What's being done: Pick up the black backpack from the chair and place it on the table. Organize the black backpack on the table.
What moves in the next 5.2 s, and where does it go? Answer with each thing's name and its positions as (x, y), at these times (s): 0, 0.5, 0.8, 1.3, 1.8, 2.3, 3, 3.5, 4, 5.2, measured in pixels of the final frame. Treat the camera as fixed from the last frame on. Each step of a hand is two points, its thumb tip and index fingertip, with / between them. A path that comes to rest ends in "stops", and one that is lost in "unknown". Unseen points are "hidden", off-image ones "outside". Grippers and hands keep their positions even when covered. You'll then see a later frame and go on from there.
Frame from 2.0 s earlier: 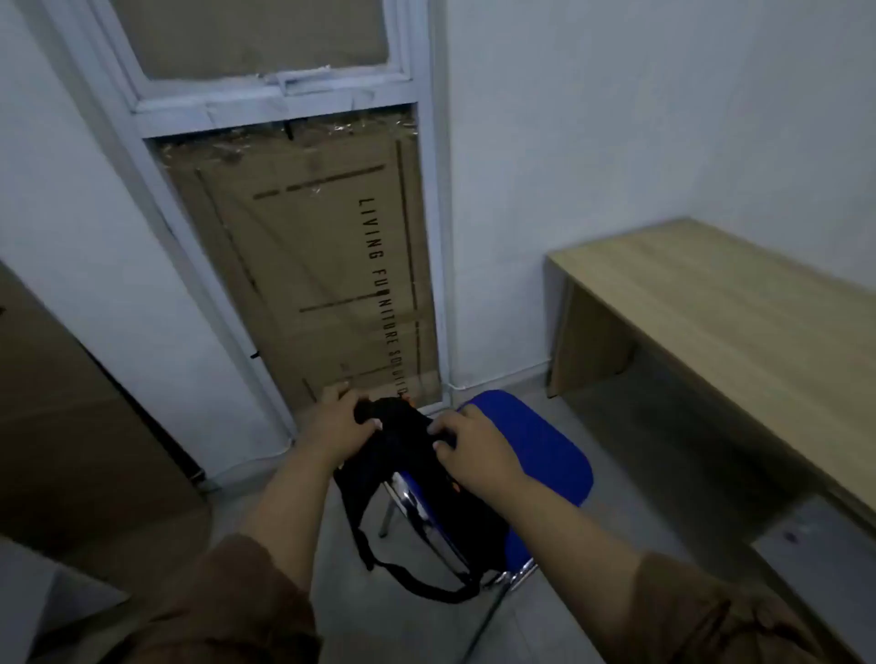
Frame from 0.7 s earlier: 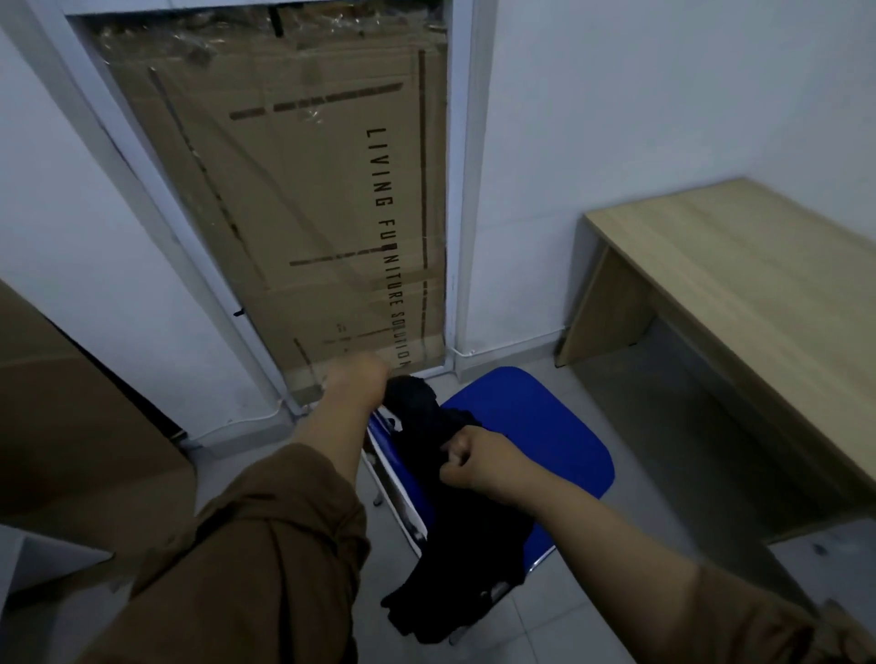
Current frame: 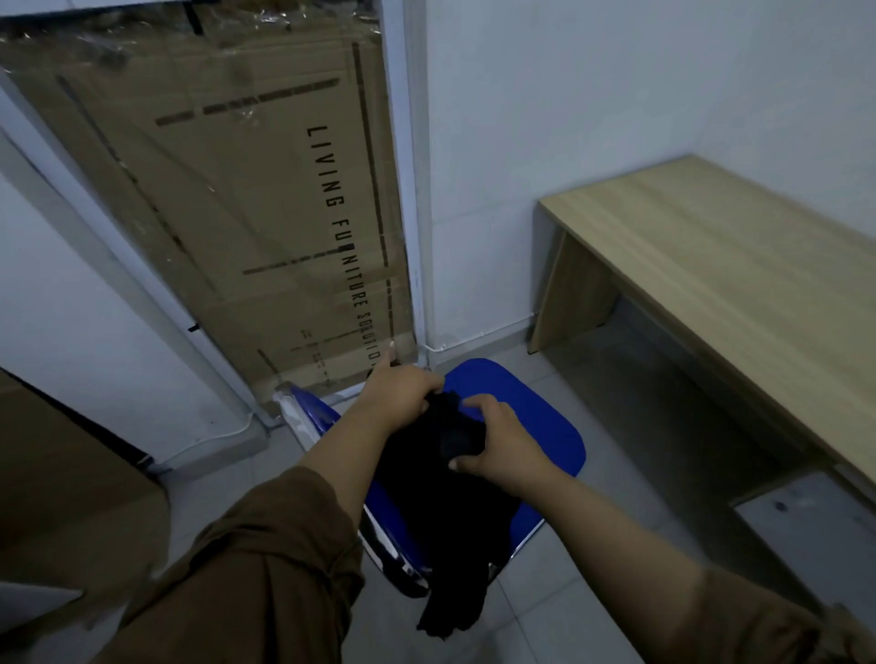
black backpack: (449, 500) (487, 466) (494, 447) (668, 387) (824, 366) outside outside outside outside outside
left hand: (420, 396)/(428, 399) (479, 374)/(499, 342) (507, 452)/(490, 368) (582, 316)/(584, 294) (721, 197)/(727, 189) outside outside outside outside outside
right hand: (450, 465)/(462, 406) (502, 421)/(515, 415) (497, 388)/(502, 375) (610, 269)/(610, 285) (818, 334)/outside outside outside outside outside outside

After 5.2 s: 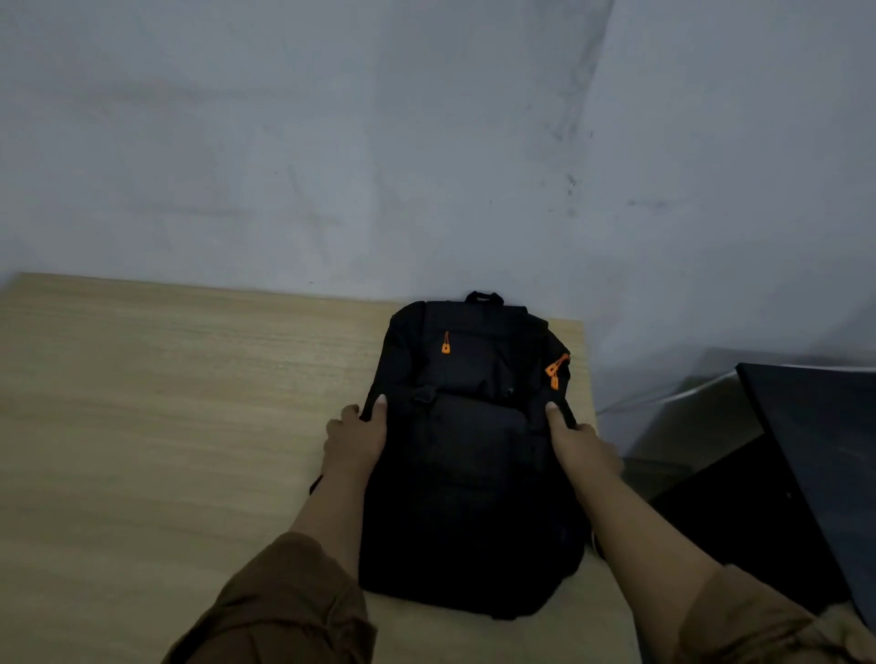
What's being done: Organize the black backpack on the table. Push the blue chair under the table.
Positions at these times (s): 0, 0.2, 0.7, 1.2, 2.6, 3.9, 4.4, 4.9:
black backpack: (469, 452) (471, 441) (452, 430) (452, 421) (449, 389) stops
left hand: (381, 397)/(355, 410) (415, 420)/(381, 392) (544, 489)/(518, 462) (535, 417)/(526, 443) outside unknown
right hand: (551, 401)/(571, 432) (568, 433)/(584, 461) (589, 487)/(588, 500) (554, 467)/(540, 486) outside unknown

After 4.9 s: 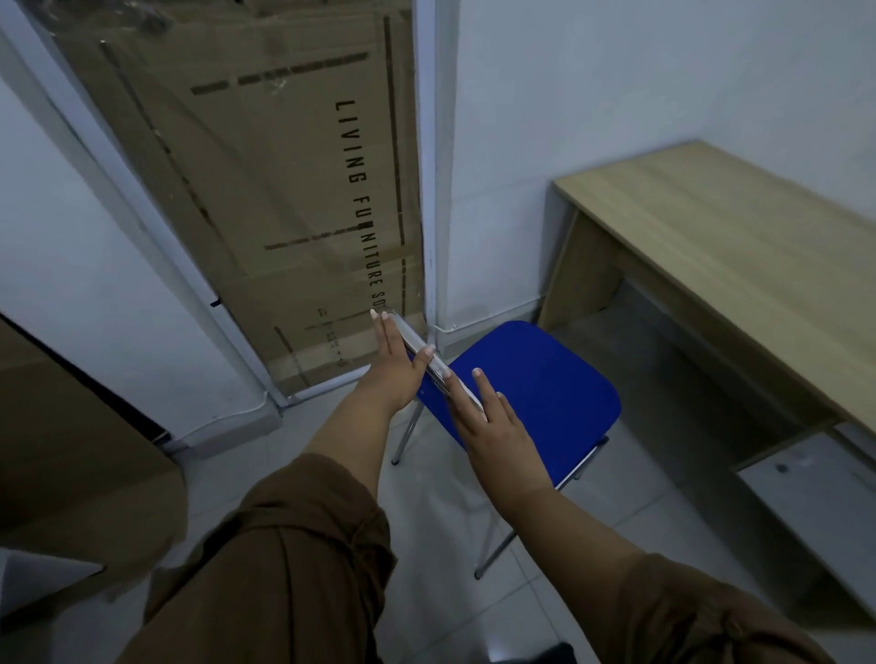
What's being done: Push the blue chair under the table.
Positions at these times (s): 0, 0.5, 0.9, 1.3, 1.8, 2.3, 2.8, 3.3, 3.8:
blue chair: (504, 404) (577, 359) (626, 330) (636, 325) (657, 320) (691, 318) (664, 304) (658, 294) (677, 283)
left hand: (432, 345)/(389, 313) (513, 301)/(471, 274) (563, 279)/(520, 255) (570, 272)/(522, 253) (594, 262)/(548, 244) (644, 257)/(597, 239) (655, 281)/(645, 243) (665, 274)/(653, 236) (695, 257)/(676, 224)
right hand: (479, 441)/(449, 384) (550, 400)/(530, 336) (607, 378)/(583, 307) (621, 362)/(611, 295) (642, 358)/(635, 291) (694, 350)/(693, 285) (673, 348)/(692, 284) (679, 347)/(695, 272) (684, 322)/(715, 255)

